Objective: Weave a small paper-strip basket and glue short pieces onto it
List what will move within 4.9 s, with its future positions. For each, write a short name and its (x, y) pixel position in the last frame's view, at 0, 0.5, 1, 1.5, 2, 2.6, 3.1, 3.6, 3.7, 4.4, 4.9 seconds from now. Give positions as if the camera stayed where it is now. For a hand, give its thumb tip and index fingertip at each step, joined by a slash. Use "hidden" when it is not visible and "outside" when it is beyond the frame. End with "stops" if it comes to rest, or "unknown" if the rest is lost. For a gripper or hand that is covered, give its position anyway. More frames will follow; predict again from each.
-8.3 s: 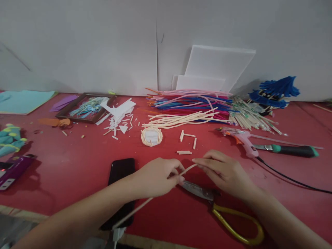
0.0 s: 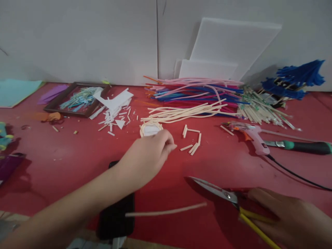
yellow and red handled scissors: (234, 200) (230, 196) (225, 192) stops
small woven basket: (151, 129) (151, 129) (151, 129) (151, 129) (152, 131) (151, 132) (175, 142) (178, 149) (176, 149) (177, 152) (181, 150)
pink hot glue gun: (252, 135) (252, 135) (252, 135) (252, 135) (252, 135) (251, 134) (285, 123) (262, 141) (261, 133) (202, 96) hidden
long cream paper strip: (166, 212) (189, 216) (173, 100) (166, 105) (166, 105) (166, 105) (166, 105) hidden hidden hidden hidden
short cream paper piece: (227, 130) (227, 130) (227, 130) (226, 130) (192, 141) (192, 141) (192, 141) hidden hidden hidden hidden
left hand: (169, 144)/(168, 148) (173, 213)/(177, 211) (167, 100)/(167, 102) (159, 125)/(145, 106) (160, 147)/(139, 115) (155, 143)/(140, 118) (190, 162)/(174, 133) (191, 166)/(169, 136) (189, 165)/(168, 136) (189, 169)/(172, 139) (178, 161)/(172, 133)

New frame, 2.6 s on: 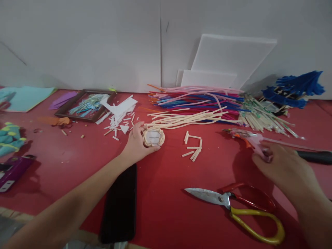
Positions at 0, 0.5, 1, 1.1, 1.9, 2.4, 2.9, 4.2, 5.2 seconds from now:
small woven basket: (154, 137) (177, 148) (180, 154) (177, 154) (178, 157) (183, 156) (183, 145) (178, 155) (177, 155)
pink hot glue gun: (253, 141) (285, 133) (262, 149) (260, 142) (203, 104) hidden hidden (246, 179) hidden
left hand: (158, 148)/(144, 123) (190, 168)/(176, 139) (192, 172)/(171, 142) (190, 171)/(170, 141) (190, 174)/(174, 144) (179, 166)/(174, 139) (169, 141)/(170, 130) (173, 147)/(184, 143) (175, 152)/(184, 143)
right hand: (254, 151)/(256, 146) (269, 147)/(268, 139) (237, 156)/(238, 155) (234, 152)/(236, 150) (192, 107)/(191, 110) unknown

